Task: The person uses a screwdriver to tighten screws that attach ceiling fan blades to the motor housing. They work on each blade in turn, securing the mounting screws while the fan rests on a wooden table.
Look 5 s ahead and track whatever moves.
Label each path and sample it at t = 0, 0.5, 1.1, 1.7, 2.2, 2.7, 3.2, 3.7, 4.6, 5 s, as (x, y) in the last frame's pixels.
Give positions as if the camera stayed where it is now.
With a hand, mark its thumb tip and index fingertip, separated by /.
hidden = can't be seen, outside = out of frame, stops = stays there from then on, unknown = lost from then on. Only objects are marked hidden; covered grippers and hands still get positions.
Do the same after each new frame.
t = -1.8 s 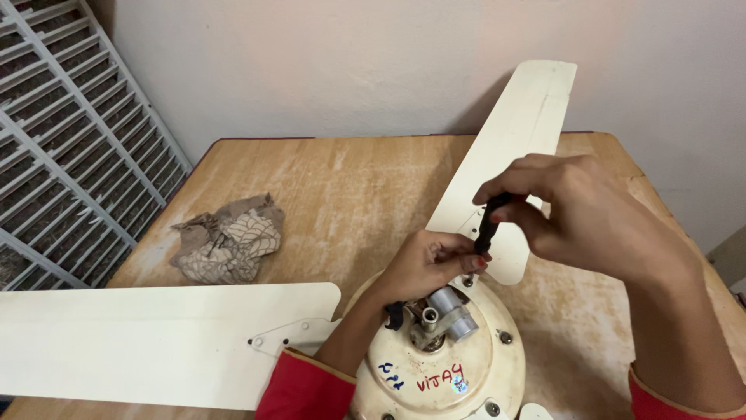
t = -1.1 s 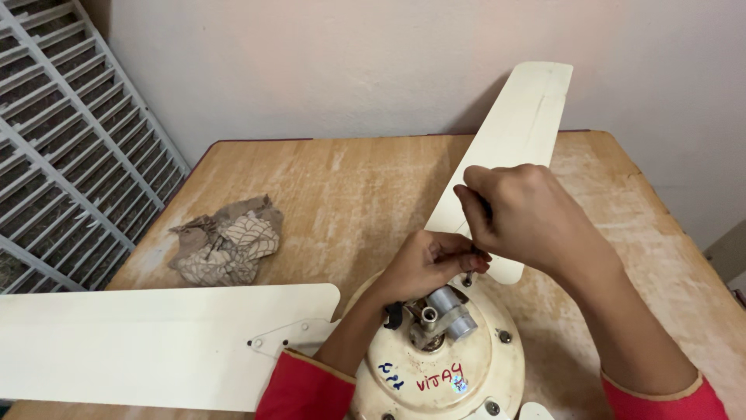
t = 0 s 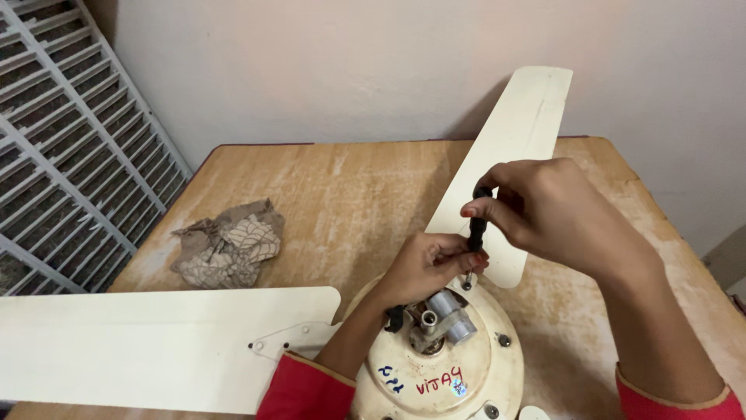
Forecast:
right hand: (473, 210)/(497, 207) (455, 194)/(505, 212) (509, 209)/(479, 193) (501, 201)/(493, 191) (479, 188)/(514, 204) (462, 196)/(500, 192) (520, 208)/(475, 190) (499, 208)/(483, 198) (450, 180)/(501, 208) (483, 213)/(469, 193)

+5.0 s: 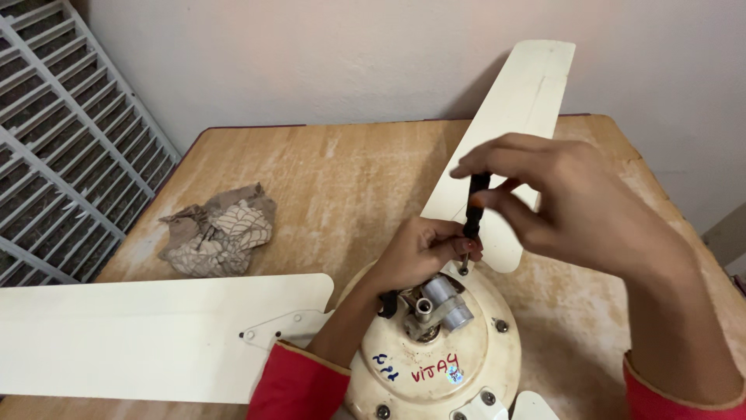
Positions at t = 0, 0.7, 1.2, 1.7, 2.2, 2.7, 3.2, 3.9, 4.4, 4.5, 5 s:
right hand: (481, 197)/(467, 176) (472, 183)/(493, 184) (444, 179)/(495, 193) (495, 190)/(469, 180) (506, 189)/(483, 188) (489, 188)/(487, 187) (464, 162)/(481, 179) (492, 186)/(460, 163) (500, 189)/(472, 180) (488, 185)/(472, 178) (467, 178)/(482, 177)

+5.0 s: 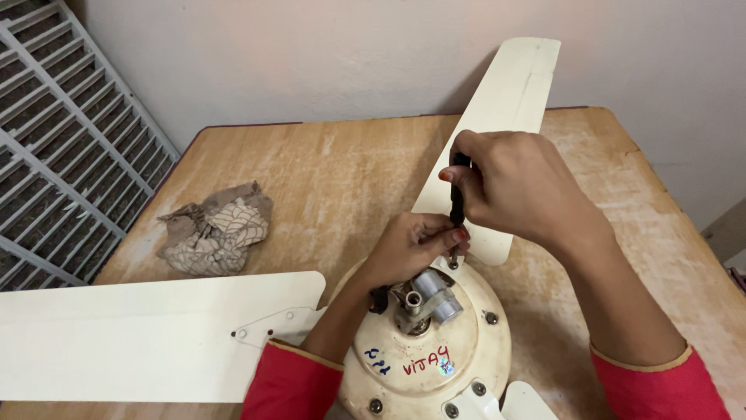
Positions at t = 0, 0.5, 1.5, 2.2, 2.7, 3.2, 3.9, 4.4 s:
left hand: (461, 235)/(464, 245) (458, 232)/(460, 235) (457, 232)/(464, 245) (466, 239)/(468, 248) (461, 233)/(468, 230) (462, 233)/(467, 234) (459, 238)/(463, 243) (463, 233)/(467, 242)
right hand: (453, 171)/(469, 170) (423, 175)/(460, 171) (463, 184)/(433, 151) (463, 176)/(464, 167) (468, 177)/(467, 169) (481, 173)/(456, 169) (468, 190)/(463, 182) (440, 166)/(463, 177)

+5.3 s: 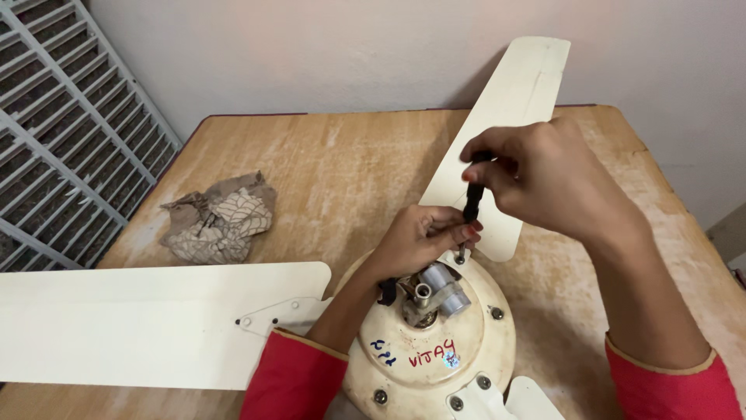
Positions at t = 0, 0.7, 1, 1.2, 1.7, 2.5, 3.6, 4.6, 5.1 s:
black-handled screwdriver: (471, 208) (466, 204) (462, 205) (465, 206) (468, 207) (471, 208) (453, 213) (515, 215) (545, 255)
left hand: (470, 232)/(477, 230) (468, 227)/(475, 233) (465, 228)/(471, 237) (466, 230)/(472, 237) (469, 234)/(473, 237) (469, 229)/(473, 231) (450, 240)/(456, 234) (449, 222)/(459, 224) (534, 267)/(537, 232)
right hand: (487, 171)/(466, 160) (439, 148)/(489, 169) (437, 160)/(472, 168) (472, 173)/(452, 159) (484, 172)/(463, 155) (475, 174)/(485, 160) (440, 217)/(433, 179) (523, 189)/(530, 160) (545, 231)/(543, 211)

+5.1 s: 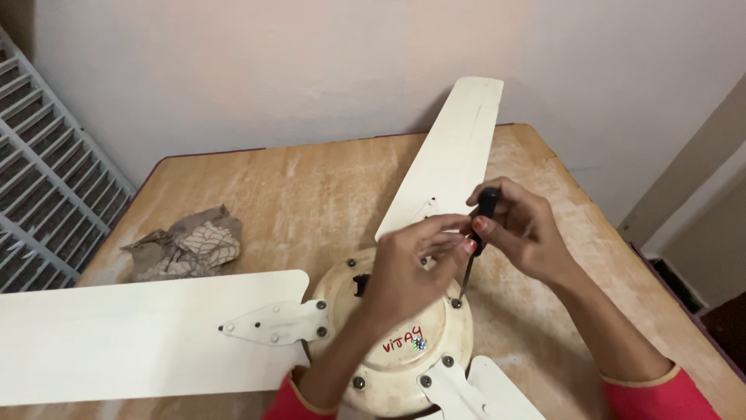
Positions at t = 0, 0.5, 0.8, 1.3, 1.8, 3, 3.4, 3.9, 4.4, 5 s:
black-handled screwdriver: (478, 237) (495, 238) (488, 248) (484, 252) (482, 252) (475, 258) (473, 265) (472, 256) (475, 260) (477, 262)
left hand: (469, 245)/(469, 219) (494, 283)/(481, 226) (475, 286)/(472, 227) (470, 275)/(473, 238) (472, 270)/(470, 230) (468, 277)/(466, 251) (460, 282)/(467, 277) (472, 277)/(465, 271) (456, 284)/(468, 272) (475, 280)/(468, 272)
right hand: (476, 220)/(473, 204) (493, 224)/(498, 207) (487, 239)/(490, 219) (481, 244)/(483, 226) (482, 248)/(482, 229) (471, 263)/(478, 234) (473, 262)/(465, 236) (476, 256)/(473, 227) (488, 245)/(475, 220) (485, 253)/(480, 230)

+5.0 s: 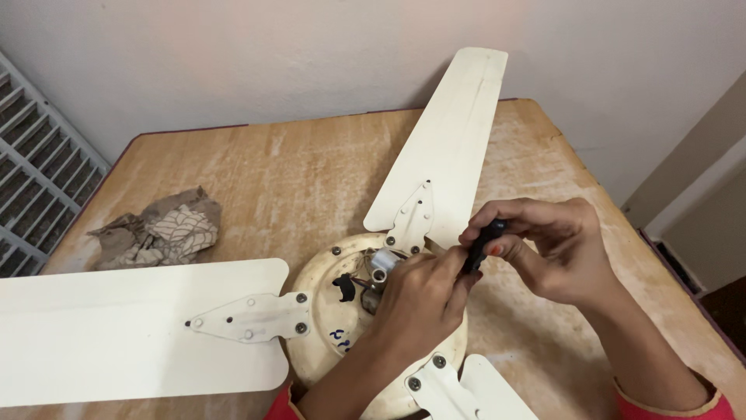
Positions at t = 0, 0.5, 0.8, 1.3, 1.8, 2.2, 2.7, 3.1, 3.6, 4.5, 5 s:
left hand: (472, 276)/(464, 267) (460, 273)/(461, 262) (465, 276)/(464, 266) (463, 272)/(455, 259) (460, 278)/(463, 265) (467, 273)/(465, 259) (456, 274)/(465, 261) (466, 273)/(471, 257) (469, 273)/(470, 257) (469, 272)/(470, 264) (465, 277)/(464, 268)
right hand: (484, 247)/(479, 219) (470, 238)/(466, 206) (481, 239)/(464, 224) (470, 250)/(469, 213) (481, 242)/(465, 219) (472, 245)/(473, 215) (490, 236)/(479, 201) (492, 229)/(472, 214) (497, 229)/(478, 221) (483, 228)/(482, 207) (479, 239)/(464, 219)

